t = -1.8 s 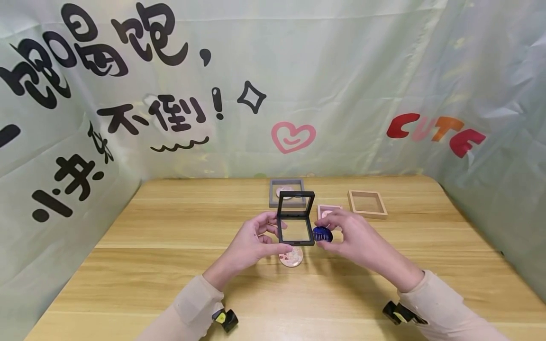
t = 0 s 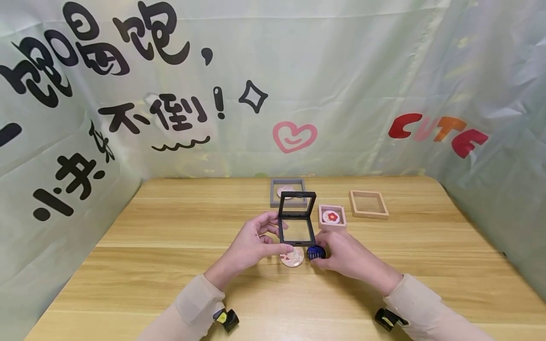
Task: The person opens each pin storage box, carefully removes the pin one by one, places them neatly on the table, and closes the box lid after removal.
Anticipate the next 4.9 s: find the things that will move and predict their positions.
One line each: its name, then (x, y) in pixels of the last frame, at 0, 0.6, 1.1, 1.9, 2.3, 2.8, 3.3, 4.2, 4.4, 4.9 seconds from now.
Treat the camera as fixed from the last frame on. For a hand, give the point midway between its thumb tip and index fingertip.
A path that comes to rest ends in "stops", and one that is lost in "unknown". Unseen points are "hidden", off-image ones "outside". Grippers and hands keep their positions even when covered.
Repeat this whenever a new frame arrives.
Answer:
right hand: (318, 259) (319, 262) (318, 263) (318, 262) (320, 244) (329, 212) (328, 209) (319, 210) (317, 212) (316, 215)

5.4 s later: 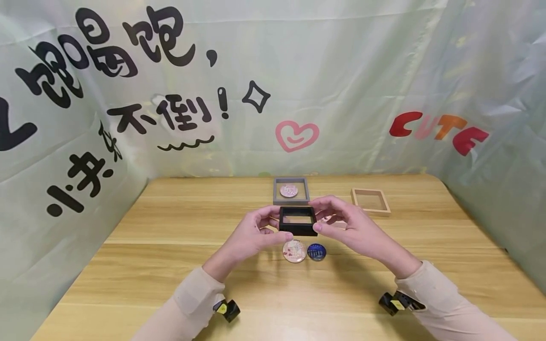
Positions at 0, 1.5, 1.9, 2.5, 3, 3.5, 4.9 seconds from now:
black square pin box: (298, 221) (302, 223) (303, 223) (303, 224) (304, 225) (311, 228) (369, 207)
left hand: (296, 225) (295, 220) (297, 221) (297, 221) (297, 223) (308, 225) (317, 231)
right hand: (316, 216) (320, 223) (320, 224) (321, 225) (320, 226) (316, 229) (368, 208)

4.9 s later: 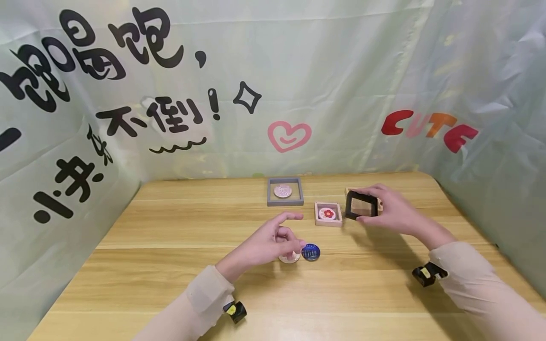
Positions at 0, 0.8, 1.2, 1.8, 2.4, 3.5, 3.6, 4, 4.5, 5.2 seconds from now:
black square pin box: (362, 207) (394, 202) (402, 203) (401, 206) (395, 203) stops
left hand: (310, 231) (310, 233) (309, 233) (307, 234) (306, 233) (305, 232) (305, 233) (304, 229) (305, 222) (308, 217)
right hand: (361, 207) (396, 200) (404, 200) (404, 205) (399, 204) (392, 193) (390, 191) (374, 189) (353, 195) (333, 209)

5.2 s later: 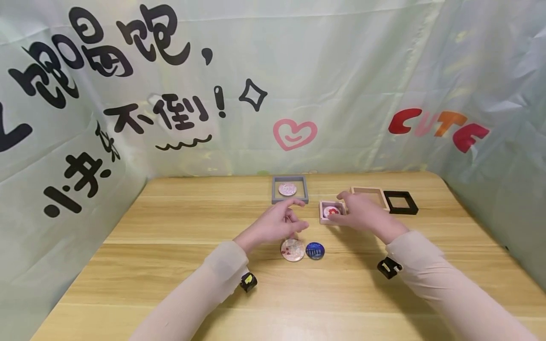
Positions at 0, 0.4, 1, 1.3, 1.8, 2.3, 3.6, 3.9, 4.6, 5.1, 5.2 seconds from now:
pink box with red flower pin: (333, 212) (330, 212) (325, 214) (323, 214) (322, 217) (319, 216) (314, 213) (310, 214) (296, 225) (290, 232) (289, 233)
left hand: (313, 216) (311, 213) (305, 214) (302, 217) (304, 218) (305, 220) (307, 219) (305, 219) (296, 227) (291, 236) (290, 237)
right hand: (338, 208) (333, 214) (328, 215) (327, 216) (325, 218) (322, 216) (315, 210) (312, 211) (297, 221) (290, 228) (289, 230)

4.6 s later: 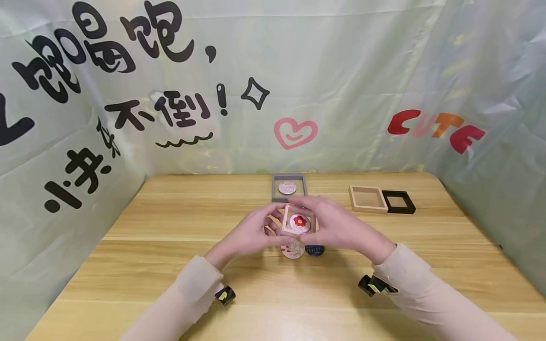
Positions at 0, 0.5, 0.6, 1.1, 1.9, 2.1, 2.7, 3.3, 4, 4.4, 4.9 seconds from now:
pink box with red flower pin: (299, 222) (293, 228) (292, 229) (290, 234) (289, 233) (289, 233) (285, 222) (286, 227) (287, 232) stops
left hand: (297, 225) (292, 233) (291, 234) (288, 242) (288, 240) (289, 239) (283, 230) (287, 232) (287, 238) stops
right hand: (298, 219) (292, 225) (291, 227) (288, 235) (288, 232) (288, 232) (291, 223) (292, 230) (289, 238) stops

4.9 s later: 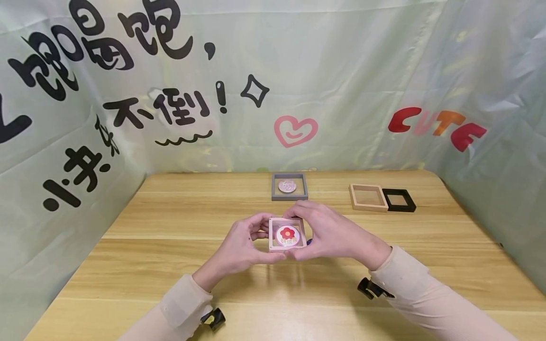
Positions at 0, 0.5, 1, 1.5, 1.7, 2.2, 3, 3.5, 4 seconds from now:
right hand: (290, 239) (290, 238) (291, 237) (292, 238) (292, 238) (293, 237) (294, 236) (295, 233) (294, 229)

